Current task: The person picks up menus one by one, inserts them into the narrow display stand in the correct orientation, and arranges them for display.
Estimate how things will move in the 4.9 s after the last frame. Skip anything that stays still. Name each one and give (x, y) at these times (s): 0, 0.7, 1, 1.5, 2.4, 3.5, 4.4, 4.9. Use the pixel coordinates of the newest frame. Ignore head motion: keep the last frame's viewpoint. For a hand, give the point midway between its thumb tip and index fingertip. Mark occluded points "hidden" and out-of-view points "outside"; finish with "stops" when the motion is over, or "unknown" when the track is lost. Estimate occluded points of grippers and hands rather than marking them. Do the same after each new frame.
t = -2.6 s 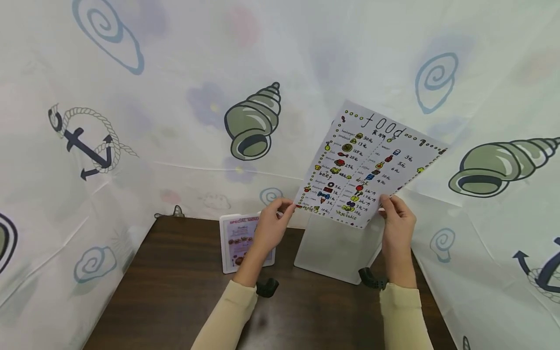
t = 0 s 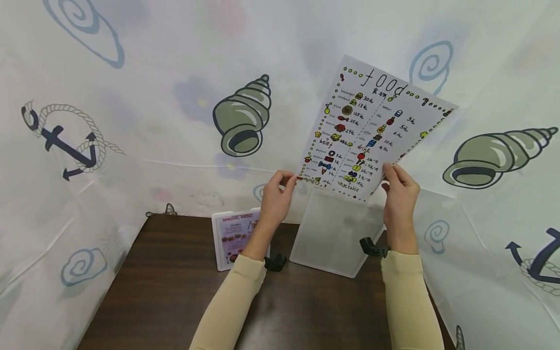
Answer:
white hand-drawn food menu sheet: (366, 132) (370, 138) (376, 141) (378, 143) (372, 142) (371, 145) (370, 149) (371, 151)
left hand: (289, 178) (296, 180) (302, 183) stops
right hand: (378, 161) (385, 162) (392, 164) (396, 165) (391, 160) (389, 167) (393, 166) (397, 162)

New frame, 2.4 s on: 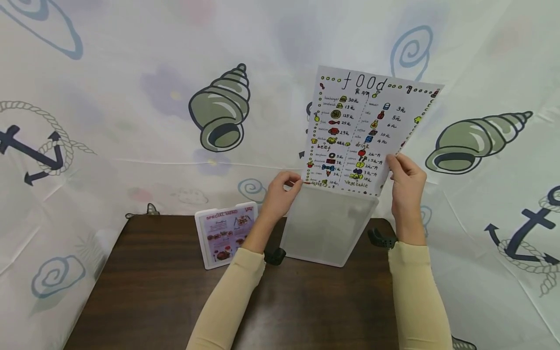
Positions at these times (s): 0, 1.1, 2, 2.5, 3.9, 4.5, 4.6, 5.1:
white hand-drawn food menu sheet: (361, 134) (360, 138) (359, 141) (360, 144) (351, 152) (349, 160) stops
left hand: (295, 181) (295, 179) (296, 176) (297, 177) (296, 175) stops
right hand: (381, 151) (379, 159) (383, 157) (386, 153) (383, 154) (380, 162) stops

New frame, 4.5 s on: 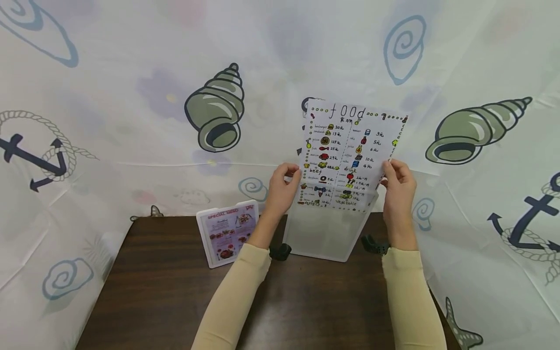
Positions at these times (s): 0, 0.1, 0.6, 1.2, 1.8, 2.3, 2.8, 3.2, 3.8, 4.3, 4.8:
white hand-drawn food menu sheet: (346, 158) (345, 160) (345, 162) (345, 169) (342, 173) (340, 176) (339, 180) (340, 183) (338, 188) (336, 190) (335, 194)

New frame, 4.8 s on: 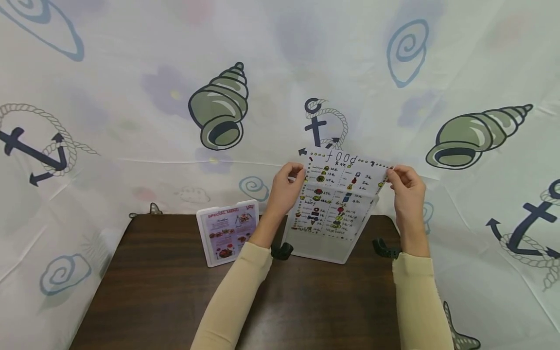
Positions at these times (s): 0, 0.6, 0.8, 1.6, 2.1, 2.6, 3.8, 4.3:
white hand-drawn food menu sheet: (336, 196) (333, 200) (333, 201) (331, 208) (331, 210) (330, 210) (328, 217) (327, 218)
right hand: (380, 169) (378, 173) (378, 174) (372, 181) (370, 183) (372, 181) (370, 189) (368, 190)

